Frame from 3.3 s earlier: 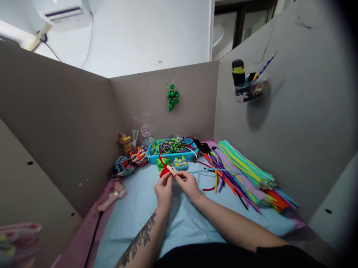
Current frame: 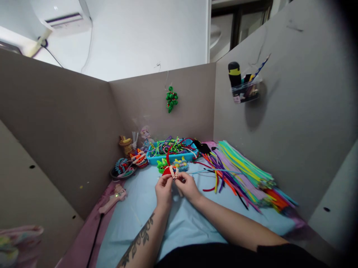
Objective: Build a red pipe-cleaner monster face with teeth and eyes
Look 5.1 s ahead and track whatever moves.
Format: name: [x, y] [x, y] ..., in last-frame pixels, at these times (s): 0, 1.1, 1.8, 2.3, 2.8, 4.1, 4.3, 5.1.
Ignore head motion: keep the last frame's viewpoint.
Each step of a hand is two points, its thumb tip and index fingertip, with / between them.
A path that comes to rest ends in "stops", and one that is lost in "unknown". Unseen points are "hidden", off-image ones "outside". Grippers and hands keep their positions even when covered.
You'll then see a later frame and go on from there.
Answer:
left hand: [172, 178]/[171, 176] [165, 177]/[162, 175] [164, 178]/[162, 167] [160, 177]/[160, 167] [162, 180]/[162, 166] [169, 180]/[167, 169] [170, 181]/[168, 171] [171, 178]/[169, 173]
right hand: [176, 180]/[176, 180] [171, 184]/[172, 179] [177, 176]/[173, 175] [176, 178]/[175, 176] [178, 176]/[180, 174] [183, 174]/[185, 170] stops

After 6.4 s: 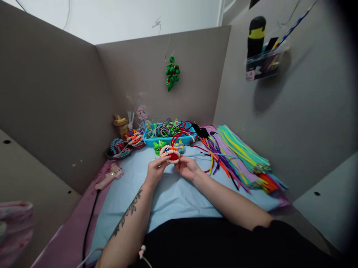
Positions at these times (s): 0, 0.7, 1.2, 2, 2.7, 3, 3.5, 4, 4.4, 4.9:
left hand: [169, 162]/[171, 157] [166, 157]/[159, 147] [161, 158]/[156, 146] [167, 161]/[162, 147] [167, 165]/[167, 151] [167, 165]/[166, 150] [166, 162]/[168, 151] [171, 164]/[161, 147] stops

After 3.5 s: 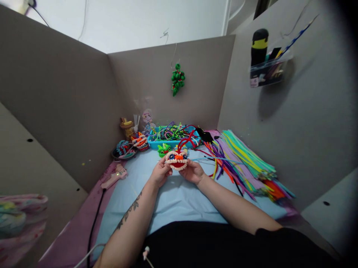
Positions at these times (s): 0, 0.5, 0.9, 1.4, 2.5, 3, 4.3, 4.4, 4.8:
red pipe-cleaner monster face with cream teeth: [177, 160] [176, 158] [175, 157] [176, 159] [173, 157] [176, 167] stops
left hand: [171, 164]/[173, 154] [175, 166]/[165, 149] [173, 164]/[166, 151] [174, 167]/[167, 150] [175, 167]/[169, 151] [163, 158]/[166, 153] [175, 167]/[176, 169] stops
right hand: [185, 160]/[183, 159] [183, 161]/[183, 159] [183, 162]/[182, 159] [184, 161]/[183, 157] [181, 159]/[180, 155] [181, 170]/[176, 166] [181, 166]/[181, 167] stops

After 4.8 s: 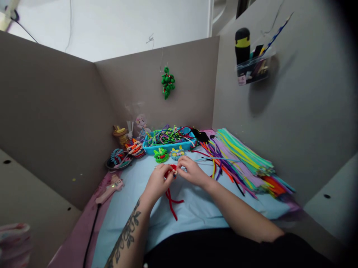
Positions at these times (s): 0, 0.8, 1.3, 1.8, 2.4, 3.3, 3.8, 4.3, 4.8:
left hand: [172, 173]/[175, 174] [173, 173]/[175, 175] [172, 173]/[173, 175] [174, 174]/[175, 175] [172, 174]/[174, 176] [177, 180]/[178, 182] [171, 175]/[171, 175] [174, 176]/[172, 176] [175, 178]/[174, 178]
right hand: [177, 169]/[178, 172] [177, 166]/[178, 170] [175, 169]/[175, 172] [178, 167]/[179, 171] [177, 170]/[177, 173] [177, 177]/[181, 181] [178, 171]/[175, 169] [179, 175]/[176, 177] [178, 173]/[176, 176]

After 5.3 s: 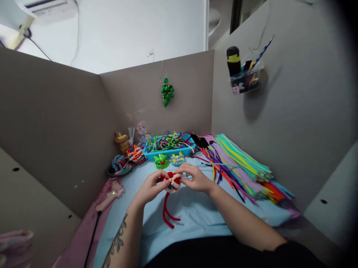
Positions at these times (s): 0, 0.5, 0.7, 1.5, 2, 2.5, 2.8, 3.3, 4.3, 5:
red pipe-cleaner monster face with cream teeth: [172, 181] [171, 182] [171, 187] [170, 173] [171, 174] [175, 165] [173, 165] [170, 170] [166, 178] [167, 178]
left hand: [171, 181]/[169, 181] [165, 176]/[163, 176] [165, 179]/[165, 179] [169, 179]/[167, 171] [167, 178]/[168, 171] [157, 173]/[158, 170] [171, 174]/[171, 170] [160, 171]/[166, 168] [164, 183]/[163, 171] [165, 184]/[166, 171]
right hand: [180, 179]/[175, 175] [181, 178]/[176, 176] [178, 182]/[175, 182] [181, 179]/[177, 180] [180, 181]/[176, 183] [178, 169]/[177, 168] [177, 171]/[178, 168] [172, 175]/[173, 173] [178, 175]/[176, 171] [178, 175]/[179, 175]

